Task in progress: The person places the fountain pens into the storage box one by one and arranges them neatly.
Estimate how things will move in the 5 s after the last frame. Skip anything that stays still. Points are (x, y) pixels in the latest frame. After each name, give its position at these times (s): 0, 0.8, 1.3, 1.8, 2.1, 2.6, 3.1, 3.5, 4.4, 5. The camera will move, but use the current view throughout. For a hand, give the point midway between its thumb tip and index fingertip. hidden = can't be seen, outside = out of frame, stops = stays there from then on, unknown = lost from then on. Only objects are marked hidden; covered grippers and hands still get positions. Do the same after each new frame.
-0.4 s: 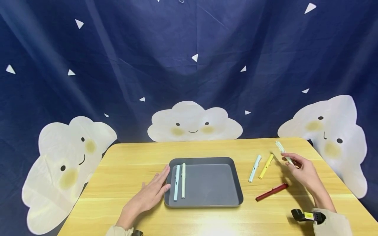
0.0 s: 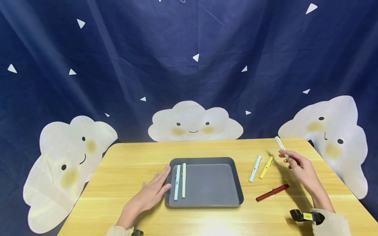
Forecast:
pale mint-white fountain pen: (283, 149) (276, 153) (270, 152) (264, 152) (260, 151) (254, 152) (248, 153) (243, 154) (228, 160) (219, 168)
right hand: (285, 155) (273, 154) (269, 154) (263, 155) (260, 154) (254, 155) (248, 157) (243, 158) (229, 166) (218, 173)

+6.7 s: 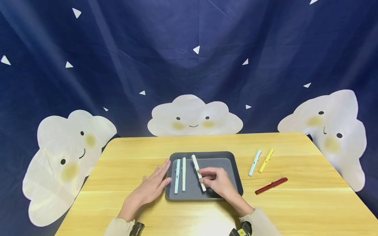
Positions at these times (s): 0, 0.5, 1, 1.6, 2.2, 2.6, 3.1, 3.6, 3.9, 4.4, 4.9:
pale mint-white fountain pen: (199, 173) (197, 174) (196, 173) (196, 172) (191, 173) stops
right hand: (197, 177) (195, 178) (195, 177) (195, 176) (189, 175) (187, 177) (187, 178) (185, 178) (185, 178) (186, 178) (189, 177)

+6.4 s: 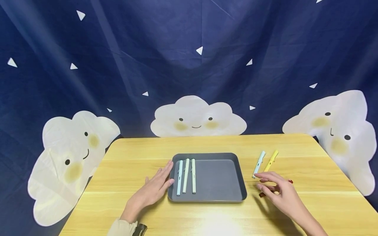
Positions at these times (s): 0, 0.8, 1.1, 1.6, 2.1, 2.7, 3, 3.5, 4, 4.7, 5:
dark red fountain pen: (273, 189) (273, 189) (273, 189) (276, 189) (278, 188) (281, 185) (281, 184) (281, 179) (274, 175) (262, 173) (258, 172)
right hand: (256, 182) (283, 185) (280, 189) (272, 190) (272, 190) (277, 190) (277, 189) (278, 186) (271, 180) (262, 178) (256, 178)

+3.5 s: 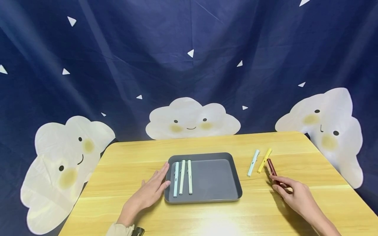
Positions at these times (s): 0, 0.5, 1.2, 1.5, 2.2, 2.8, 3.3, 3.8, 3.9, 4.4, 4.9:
dark red fountain pen: (274, 176) (267, 172) (256, 170) (252, 170) (236, 165) (220, 164) (212, 167) (205, 172) (204, 173) (201, 173) (200, 175)
right hand: (272, 182) (265, 178) (256, 176) (250, 176) (235, 171) (219, 170) (210, 172) (203, 178) (202, 178) (199, 179) (198, 181)

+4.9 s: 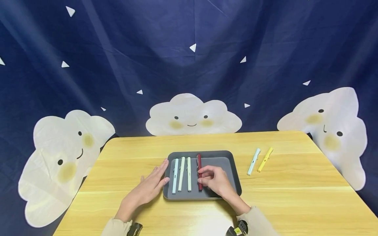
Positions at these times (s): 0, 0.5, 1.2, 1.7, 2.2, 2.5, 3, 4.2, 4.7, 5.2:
right hand: (197, 178) (197, 178) (195, 178) (193, 178) (192, 178) (194, 176) (204, 170) (246, 150) (260, 150) (262, 157)

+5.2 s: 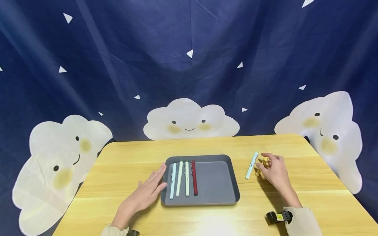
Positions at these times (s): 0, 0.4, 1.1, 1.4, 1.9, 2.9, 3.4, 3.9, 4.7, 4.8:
yellow fountain pen: (263, 164) (264, 164) (268, 163) (268, 162) (267, 156) (257, 153) (250, 152) (245, 152) (233, 156) (230, 156)
right hand: (260, 161) (260, 163) (265, 166) (267, 165) (264, 157) (256, 153) (251, 154) (245, 155) (235, 160) (233, 161)

